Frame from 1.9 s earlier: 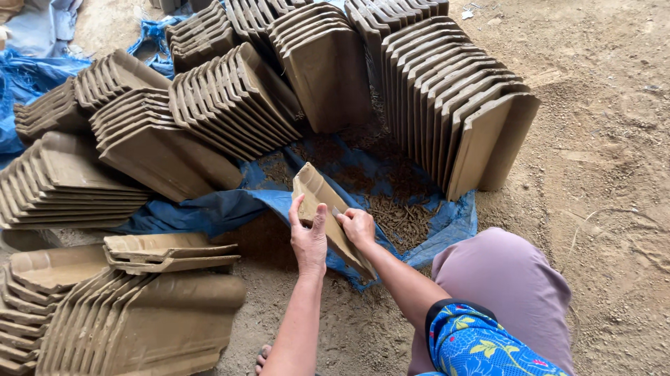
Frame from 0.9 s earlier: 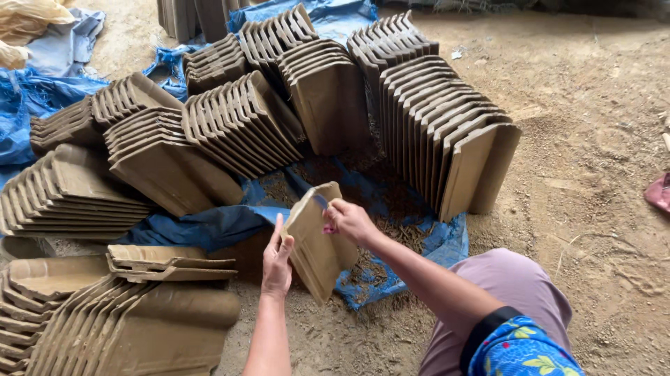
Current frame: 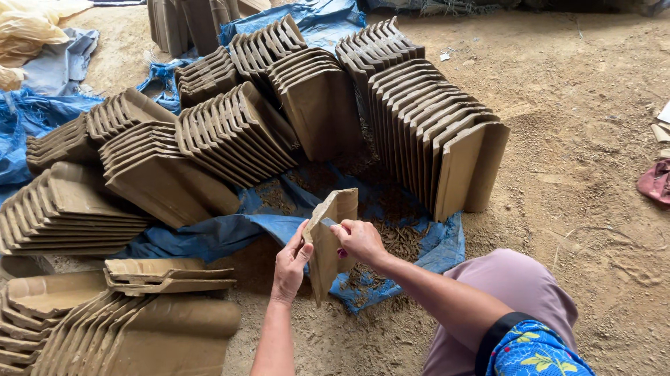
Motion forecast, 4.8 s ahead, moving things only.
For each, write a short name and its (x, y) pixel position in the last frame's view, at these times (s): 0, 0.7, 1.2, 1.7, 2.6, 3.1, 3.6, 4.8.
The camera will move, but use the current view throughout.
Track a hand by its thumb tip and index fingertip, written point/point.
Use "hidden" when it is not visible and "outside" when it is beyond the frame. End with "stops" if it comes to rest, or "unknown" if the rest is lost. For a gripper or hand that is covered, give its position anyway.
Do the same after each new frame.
clay roof tile: (328, 242) (335, 240) (333, 241) (333, 231) (354, 238) (362, 227) (344, 226) (344, 235)
small trimming knife: (335, 231) (343, 223) (341, 230) (324, 248) (372, 206) (381, 197) (345, 235) (368, 195)
left hand: (312, 242)/(307, 220) (324, 241)/(321, 220) (323, 241)/(321, 220) (316, 241)/(314, 219) (354, 245)/(356, 235) (370, 244)/(371, 234) (328, 229)/(318, 212) (327, 239)/(323, 220)
right hand: (333, 226)/(342, 241) (339, 217)/(347, 235) (332, 225)/(338, 245) (317, 244)/(332, 259) (372, 202)/(371, 204) (382, 194)/(381, 197) (336, 231)/(338, 234) (369, 201)/(369, 199)

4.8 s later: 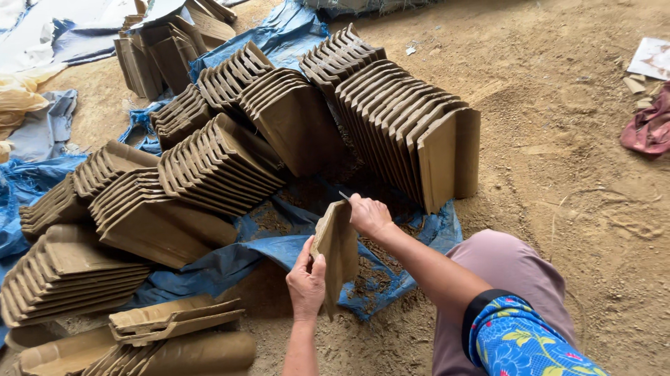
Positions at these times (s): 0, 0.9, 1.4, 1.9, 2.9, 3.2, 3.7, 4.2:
clay roof tile: (335, 251) (337, 287) (344, 296) (346, 296) (344, 293) (340, 291) (334, 292) (337, 280)
small trimming knife: (356, 205) (368, 263) (375, 285) (397, 256) (382, 256) (366, 265) (354, 289) (344, 295)
left hand: (318, 258)/(313, 239) (333, 295)/(327, 282) (356, 297)/(334, 291) (358, 303)/(336, 296) (356, 298)/(335, 292) (347, 294)/(331, 288) (338, 284)/(326, 287) (335, 281)/(323, 284)
right hand: (358, 210)/(357, 208) (370, 268)/(372, 269) (374, 278)/(375, 286) (383, 256)/(383, 264) (368, 256)/(372, 262) (353, 257)/(362, 273) (349, 280)/(353, 304) (340, 282)/(345, 302)

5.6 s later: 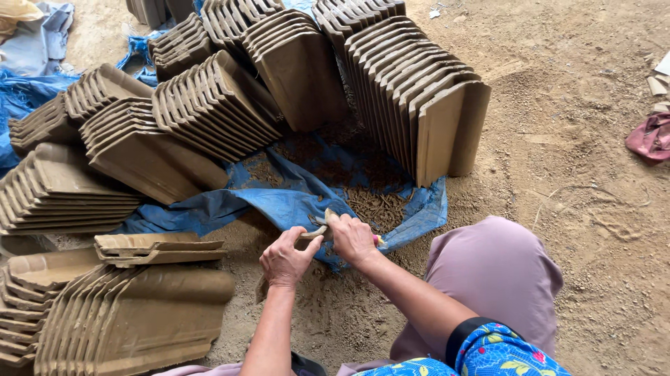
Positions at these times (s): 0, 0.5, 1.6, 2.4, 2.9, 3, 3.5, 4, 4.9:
clay roof tile: (312, 236) (289, 252) (275, 264) (264, 272) (282, 264) (283, 262) (277, 258) (284, 263) (270, 257)
small trimming knife: (345, 229) (341, 233) (325, 253) (311, 260) (358, 246) (359, 247) (314, 248) (356, 253) (320, 233)
left hand: (323, 240)/(305, 236) (276, 255)/(275, 248) (262, 272)/(240, 268) (269, 280)/(246, 266) (255, 281)/(236, 270) (255, 281)/(237, 270) (255, 273)/(233, 267) (280, 270)/(256, 255) (233, 267)/(222, 272)
right hand: (340, 227)/(338, 227) (332, 232)/(333, 241) (316, 252)/(314, 253) (296, 261)/(300, 263) (350, 242)/(351, 247) (357, 248)/(358, 249) (307, 248)/(305, 252) (353, 250)/(356, 255) (317, 222)/(316, 242)

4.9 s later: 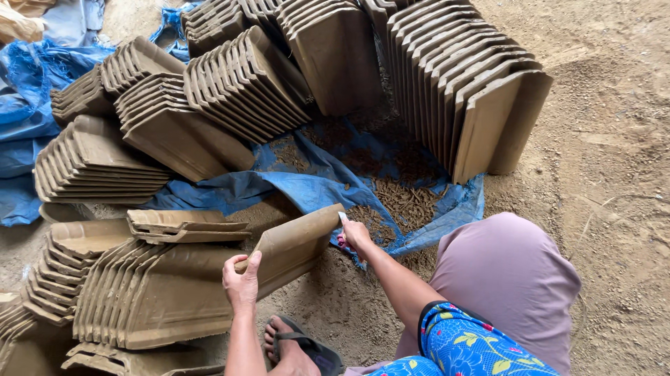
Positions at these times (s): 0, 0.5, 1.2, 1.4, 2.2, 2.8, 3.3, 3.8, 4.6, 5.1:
clay roof tile: (293, 248) (293, 241) (311, 279) (315, 259) (340, 237) (339, 240) (334, 239) (343, 231) (332, 244) (328, 240)
small trimming knife: (345, 227) (357, 223) (377, 249) (385, 243) (350, 242) (402, 208) (371, 209) (331, 247) (373, 221) (417, 216)
left hand: (257, 255)/(246, 258) (263, 247)/(250, 249) (265, 281)/(264, 286) (283, 272)/(276, 272) (320, 269)/(325, 252) (308, 273)/(318, 253) (311, 274)/(316, 255) (325, 270)/(328, 255) (312, 261)/(310, 250) (298, 254)/(295, 249)
right hand: (343, 215)/(340, 236) (355, 209)/(351, 226) (375, 255)/(372, 259) (377, 247)/(374, 253) (348, 244)/(341, 240) (395, 208)/(389, 206) (368, 201)/(364, 218) (327, 237)/(330, 262) (358, 221)/(361, 219) (402, 213)/(400, 215)

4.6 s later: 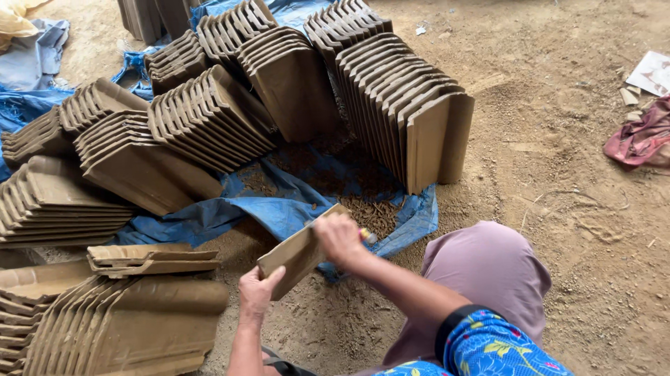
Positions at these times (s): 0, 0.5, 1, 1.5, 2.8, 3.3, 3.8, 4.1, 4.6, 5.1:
clay roof tile: (300, 253) (297, 250) (284, 263) (281, 265) (302, 246) (309, 243) (313, 242) (314, 241) (311, 242) (315, 237)
small trimming knife: (337, 229) (379, 223) (340, 220) (362, 234) (310, 199) (323, 228) (322, 246) (320, 256) (305, 274) (333, 247)
left hand: (282, 270)/(280, 261) (268, 265)/(266, 262) (239, 267)/(243, 277) (229, 274)/(233, 284) (290, 250)/(286, 238) (294, 246)/(293, 239) (301, 246)/(299, 239) (301, 247)/(299, 240) (298, 251)/(296, 242) (301, 248)/(303, 237)
right hand: (324, 230)/(326, 228) (365, 221)/(364, 224) (334, 216)/(336, 220) (359, 233)/(357, 235) (308, 210)/(316, 208) (316, 227)/(324, 240) (312, 240)/(322, 256) (308, 245)/(319, 261) (294, 265)/(310, 278) (322, 248)/(328, 249)

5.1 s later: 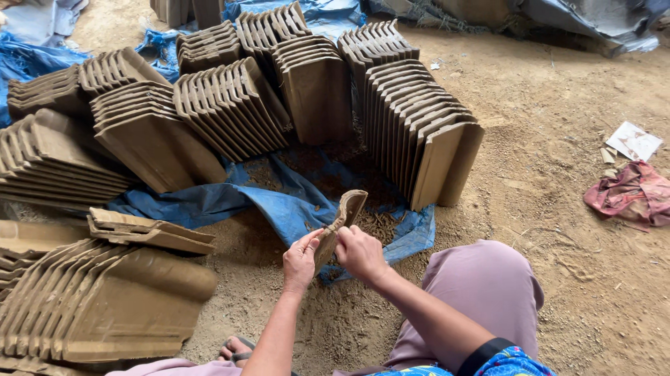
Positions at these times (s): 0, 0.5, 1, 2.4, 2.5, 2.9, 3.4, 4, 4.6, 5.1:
clay roof tile: (333, 230) (340, 226) (340, 223) (346, 215) (346, 216) (347, 215) (343, 221) stops
small trimming knife: (349, 242) (361, 221) (356, 213) (370, 200) (368, 199) (369, 200) (371, 187) (353, 217) (343, 244) (355, 224)
left hand: (318, 238)/(321, 228) (331, 240)/(326, 228) (327, 238)/(325, 225) (335, 240)/(330, 228) (336, 241)/(331, 229) (337, 242)/(333, 229) (330, 239)/(327, 228) stops
right hand: (338, 241)/(343, 243) (359, 220)/(358, 218) (355, 207)/(354, 210) (364, 194)/(365, 199) (369, 193)/(368, 196) (367, 194)/(366, 197) (369, 184)/(371, 194) (348, 208)/(353, 230) (332, 231)/(341, 253) (343, 227)/(345, 228)

